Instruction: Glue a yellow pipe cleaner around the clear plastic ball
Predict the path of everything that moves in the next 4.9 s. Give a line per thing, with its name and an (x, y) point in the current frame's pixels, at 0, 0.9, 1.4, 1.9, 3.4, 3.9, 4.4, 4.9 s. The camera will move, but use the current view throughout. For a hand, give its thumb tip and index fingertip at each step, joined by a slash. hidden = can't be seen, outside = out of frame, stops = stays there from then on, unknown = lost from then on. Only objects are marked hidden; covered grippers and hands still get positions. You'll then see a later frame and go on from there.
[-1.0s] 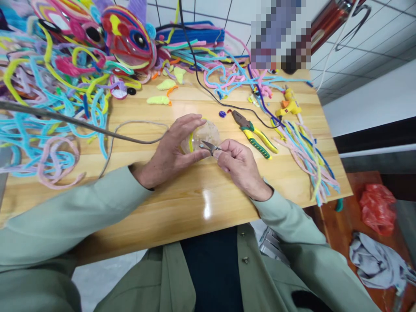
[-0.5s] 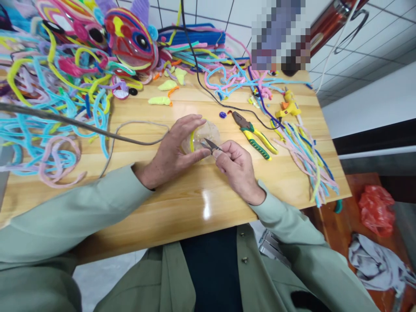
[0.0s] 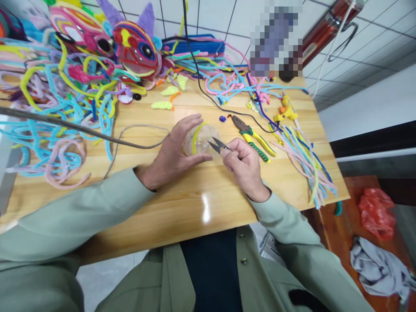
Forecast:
clear plastic ball with yellow pipe cleaner: (202, 140) (204, 143) (204, 144) (204, 143) (205, 143) (205, 142) (203, 142) (196, 134)
left hand: (211, 163)/(204, 120) (211, 157)/(211, 123) (213, 167)/(206, 123) (212, 157)/(210, 123) (214, 161)/(210, 125) (214, 157)/(210, 124) (213, 157)/(207, 124) (204, 147)/(201, 121)

